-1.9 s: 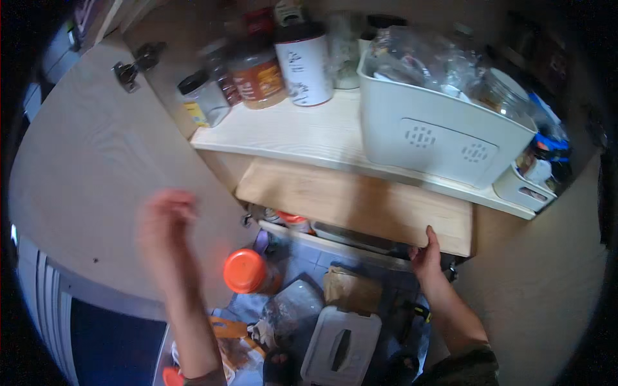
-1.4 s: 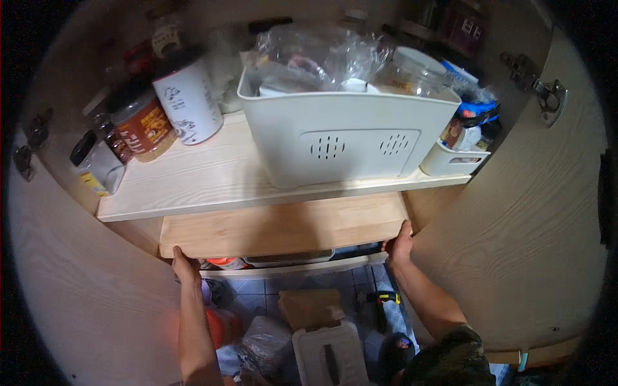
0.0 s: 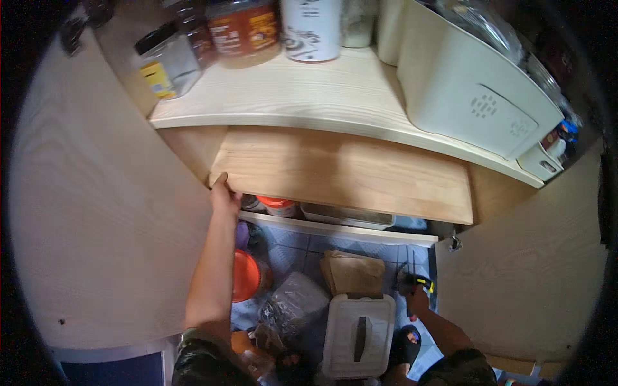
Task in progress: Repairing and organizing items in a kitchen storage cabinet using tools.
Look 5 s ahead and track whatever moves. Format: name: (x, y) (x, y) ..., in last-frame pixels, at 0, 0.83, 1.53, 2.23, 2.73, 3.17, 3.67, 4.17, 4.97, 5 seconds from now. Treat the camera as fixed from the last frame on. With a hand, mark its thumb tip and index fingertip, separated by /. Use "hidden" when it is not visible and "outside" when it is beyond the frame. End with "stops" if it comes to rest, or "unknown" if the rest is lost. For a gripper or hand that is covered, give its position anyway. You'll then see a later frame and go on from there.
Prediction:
light wooden shelf board: (343, 176) (329, 166) (337, 165) (344, 158) (351, 171) (361, 174) (352, 171) stops
claw hammer with black and yellow handle: (413, 281) (419, 267) hidden hidden (436, 159) (463, 164) (436, 159) (397, 152) (389, 158) (396, 158)
left hand: (226, 172)/(229, 167) (226, 167)/(227, 165) (229, 169)/(225, 167) (232, 167)/(229, 166) (304, 192)/(311, 189) (365, 199)/(369, 198) (365, 199)/(370, 198) (347, 192)/(354, 189) (330, 187)/(334, 181) (330, 187)/(334, 182)
right hand: (408, 295)/(416, 289) (423, 277)/(434, 260) (230, 111)/(235, 95) (223, 133)/(224, 114) (430, 159)/(438, 157) (456, 162)/(462, 159) (459, 158)/(464, 154) (397, 163)/(402, 151) (392, 171)/(398, 155) (397, 173)/(403, 159)

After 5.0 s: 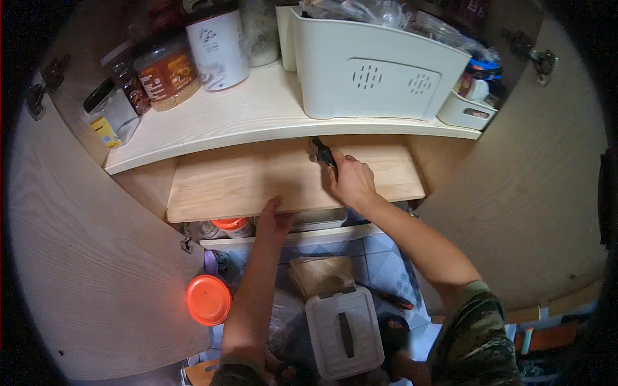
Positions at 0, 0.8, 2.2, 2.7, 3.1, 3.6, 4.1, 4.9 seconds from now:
claw hammer with black and yellow handle: (324, 154) (378, 261) stops
left hand: (275, 198)/(279, 193) (221, 236)/(210, 214) unknown
right hand: (331, 169)/(335, 154) (374, 266)/(376, 269) (368, 245)/(367, 248) (380, 236)/(376, 241) (376, 234)/(371, 240) (362, 239)/(365, 240) (389, 264)/(388, 263) (342, 273)/(342, 274)

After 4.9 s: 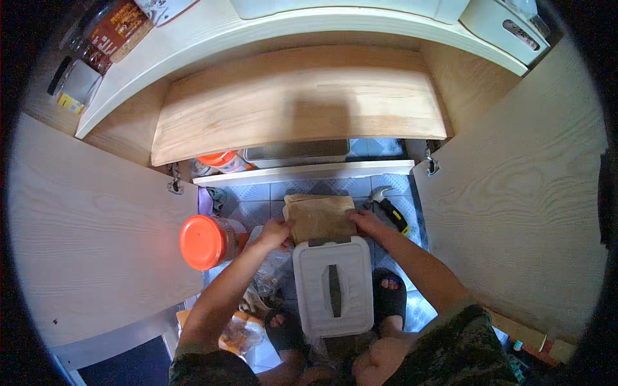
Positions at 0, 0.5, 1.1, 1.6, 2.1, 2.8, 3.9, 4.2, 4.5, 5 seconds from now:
brown kraft paper food pouch: (321, 218) (284, 200) (264, 195) (262, 207) (211, 204) (214, 216) (207, 228) (233, 247) (241, 251) (272, 237)
left hand: (293, 219)/(290, 233) (260, 218)/(249, 214) (248, 226)/(243, 215) (235, 205)/(223, 196) (181, 223)/(198, 213) (190, 255)/(187, 244) (173, 275)/(168, 275) (193, 284)/(186, 281) (233, 294)/(208, 291) (247, 294)/(239, 294)
right hand: (345, 215)/(346, 216) (314, 194)/(323, 182) (301, 167)/(299, 162) (290, 201)/(287, 196) (259, 240)/(248, 211) (250, 192)/(250, 184) (252, 153)/(283, 92) (264, 207)/(254, 175) (253, 230)/(261, 221) (270, 174)/(282, 188)

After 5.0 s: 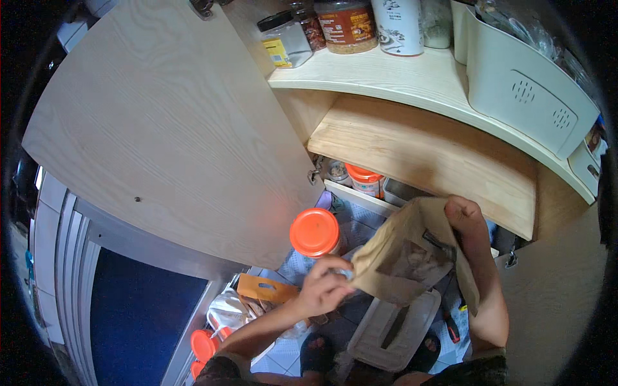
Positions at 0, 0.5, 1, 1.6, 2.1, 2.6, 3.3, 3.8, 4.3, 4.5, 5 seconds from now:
brown kraft paper food pouch: (413, 253) (426, 243) (405, 266) (406, 249) (354, 214) (254, 159) (266, 159) (278, 163) (323, 194) (330, 190) (335, 182)
left hand: (354, 288)/(347, 285) (365, 244)/(345, 199) (347, 250)/(334, 243) (340, 272)/(321, 273) (306, 266)/(303, 260) (233, 225)/(247, 222) (282, 237)/(266, 218) (262, 235)/(257, 226) (295, 268)/(293, 264) (299, 267)/(296, 263) (298, 249)/(294, 246)
right hand: (442, 209)/(441, 223) (455, 219)/(451, 227) (461, 244)/(461, 252) (427, 212)/(447, 205) (304, 138)/(324, 110) (332, 200)/(343, 193) (337, 192)/(343, 172) (341, 205)/(339, 182) (353, 168)/(347, 169) (355, 163)/(351, 167) (366, 169)/(351, 175)

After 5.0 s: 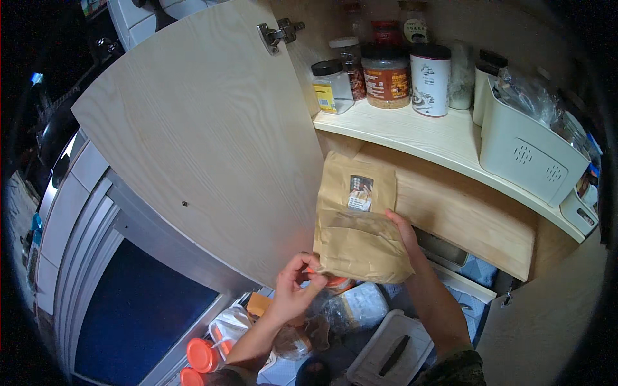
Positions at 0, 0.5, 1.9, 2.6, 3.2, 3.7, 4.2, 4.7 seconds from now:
brown kraft paper food pouch: (360, 220) (364, 220) (335, 222) (327, 244) (333, 256) (338, 257) (336, 260) (334, 262)
left hand: (325, 272)/(321, 269) (335, 277)/(329, 277) (318, 266)/(311, 258) (324, 293)/(318, 272) (330, 280)/(308, 254) (326, 280)/(326, 269) (323, 284)/(325, 281) (321, 288)/(323, 285)
right hand: (386, 212)/(372, 215) (386, 216)/(370, 218) (356, 266)/(360, 246) (344, 273)/(337, 257) (353, 283)/(350, 263) (368, 272)/(375, 262) (373, 260)/(370, 266) (366, 268)/(365, 278)

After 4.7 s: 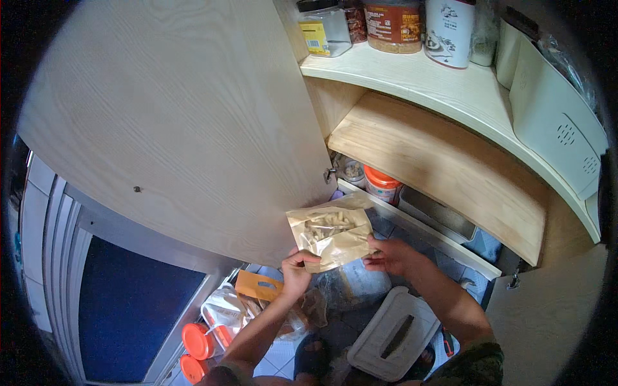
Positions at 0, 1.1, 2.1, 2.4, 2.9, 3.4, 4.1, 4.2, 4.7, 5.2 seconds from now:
claw hammer with black and yellow handle: (467, 286) (467, 286) (467, 286) (467, 286) (467, 286) (467, 286) (464, 297) (463, 294) (445, 261) (358, 107)
brown kraft paper food pouch: (331, 233) (314, 228) (325, 226) (327, 244) (348, 263) (409, 262) stops
left hand: (317, 262)/(319, 260) (340, 253)/(342, 230) (301, 254)/(299, 231) (305, 262)/(301, 242) (328, 283)/(331, 262) (363, 201)/(368, 163) (350, 160)/(350, 129) (348, 160)/(348, 129) (349, 157)/(347, 129) (355, 156)/(351, 130)
right hand: (368, 239)/(366, 249) (343, 227)/(345, 225) (379, 232)/(376, 225) (362, 253)/(355, 237) (381, 289)/(372, 258) (424, 270)/(415, 257) (455, 311)/(472, 300) (455, 306)/(470, 294) (443, 278)/(442, 263) (365, 120)/(370, 111)

